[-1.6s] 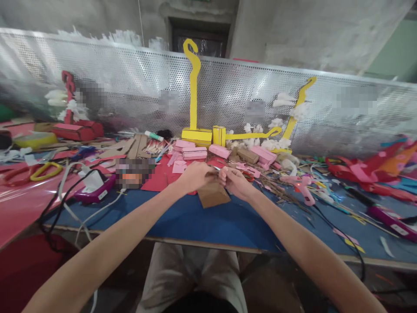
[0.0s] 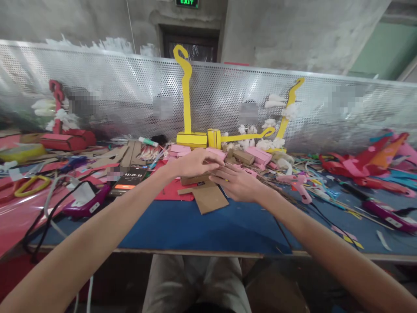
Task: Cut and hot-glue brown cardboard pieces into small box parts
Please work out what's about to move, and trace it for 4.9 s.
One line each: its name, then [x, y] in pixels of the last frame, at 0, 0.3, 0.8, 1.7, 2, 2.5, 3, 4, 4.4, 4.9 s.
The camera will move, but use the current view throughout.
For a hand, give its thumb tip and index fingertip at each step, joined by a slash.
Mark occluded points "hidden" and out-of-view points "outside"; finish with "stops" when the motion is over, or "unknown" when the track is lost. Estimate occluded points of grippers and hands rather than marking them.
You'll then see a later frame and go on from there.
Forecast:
left hand: [219, 167]/[225, 167] [231, 178]/[235, 180] [221, 167]/[216, 175] [188, 165]/[189, 162] [191, 186]/[190, 168] [192, 174]/[190, 170] [197, 177]/[195, 169] [197, 177]/[195, 169] [196, 175]/[193, 168] [191, 171]/[189, 163]
right hand: [224, 187]/[209, 179] [226, 185]/[217, 184] [232, 177]/[222, 169] [220, 166]/[218, 169] [215, 172]/[211, 169] [210, 178]/[209, 175] [209, 175]/[209, 178] [211, 176]/[211, 179] [219, 168]/[220, 174] [252, 152]/[251, 155]

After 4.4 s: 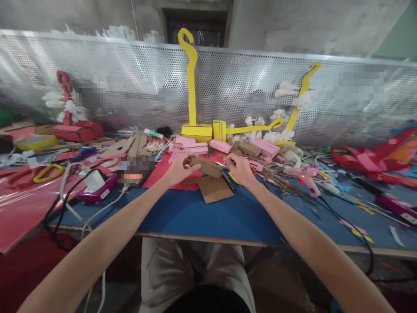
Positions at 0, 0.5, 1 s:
small folded brown cardboard box part: [207, 167] [201, 162] [201, 156]
right hand: [224, 159]/[224, 165] [259, 144]/[258, 148] [225, 159]/[226, 165]

